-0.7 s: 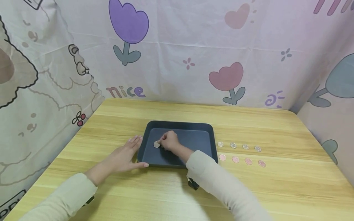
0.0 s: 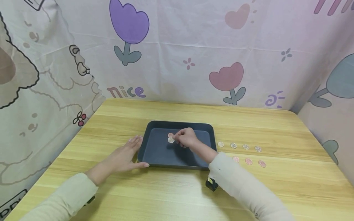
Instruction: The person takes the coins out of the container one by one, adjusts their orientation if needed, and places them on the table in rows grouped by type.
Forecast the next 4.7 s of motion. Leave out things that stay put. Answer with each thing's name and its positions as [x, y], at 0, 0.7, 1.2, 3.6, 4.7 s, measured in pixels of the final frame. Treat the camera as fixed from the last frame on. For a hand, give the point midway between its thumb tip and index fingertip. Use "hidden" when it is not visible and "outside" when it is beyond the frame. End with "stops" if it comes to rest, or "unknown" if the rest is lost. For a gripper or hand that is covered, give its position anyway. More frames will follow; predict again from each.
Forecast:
silver coin: [171, 139] [190, 136] [205, 137] [270, 149] hidden
right hand: [170, 139] [189, 137] [205, 139] [273, 148] [237, 133]

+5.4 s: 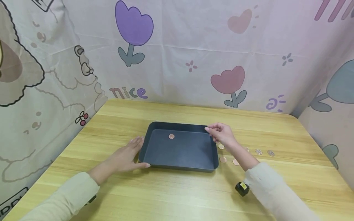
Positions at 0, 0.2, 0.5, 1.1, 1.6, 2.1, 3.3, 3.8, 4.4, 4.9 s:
copper coin: [171, 136] [171, 136] [171, 136] [171, 136] [171, 136] [174, 137] [191, 138] [201, 139] [218, 142] [238, 147]
right hand: [204, 130] [194, 129] [183, 128] [167, 132] [167, 136] [171, 139] [191, 139] [201, 140] [219, 144] [239, 150]

